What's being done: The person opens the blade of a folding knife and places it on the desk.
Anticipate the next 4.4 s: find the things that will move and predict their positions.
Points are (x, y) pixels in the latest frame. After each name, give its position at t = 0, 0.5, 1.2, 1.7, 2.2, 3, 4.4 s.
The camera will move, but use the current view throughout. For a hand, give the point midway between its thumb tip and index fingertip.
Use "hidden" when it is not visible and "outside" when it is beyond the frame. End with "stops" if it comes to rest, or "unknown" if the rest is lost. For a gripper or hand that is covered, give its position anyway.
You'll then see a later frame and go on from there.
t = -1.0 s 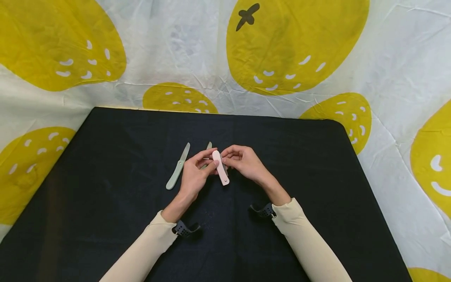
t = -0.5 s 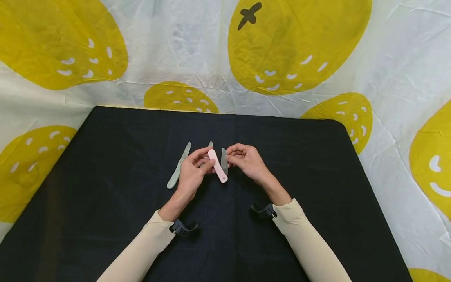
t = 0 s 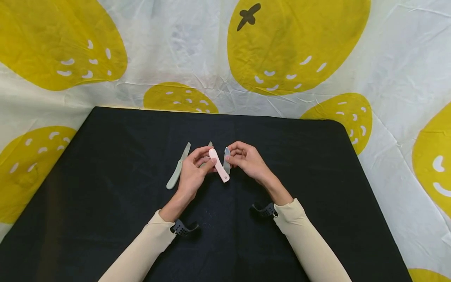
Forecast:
pink folding knife: (220, 167) (223, 173) (224, 169) (221, 166) (220, 161) (225, 163) (233, 170)
left hand: (219, 154) (223, 166) (218, 168) (213, 170) (210, 170) (220, 174) (231, 187)
right hand: (230, 156) (231, 160) (239, 153) (244, 150) (247, 150) (248, 145) (243, 147)

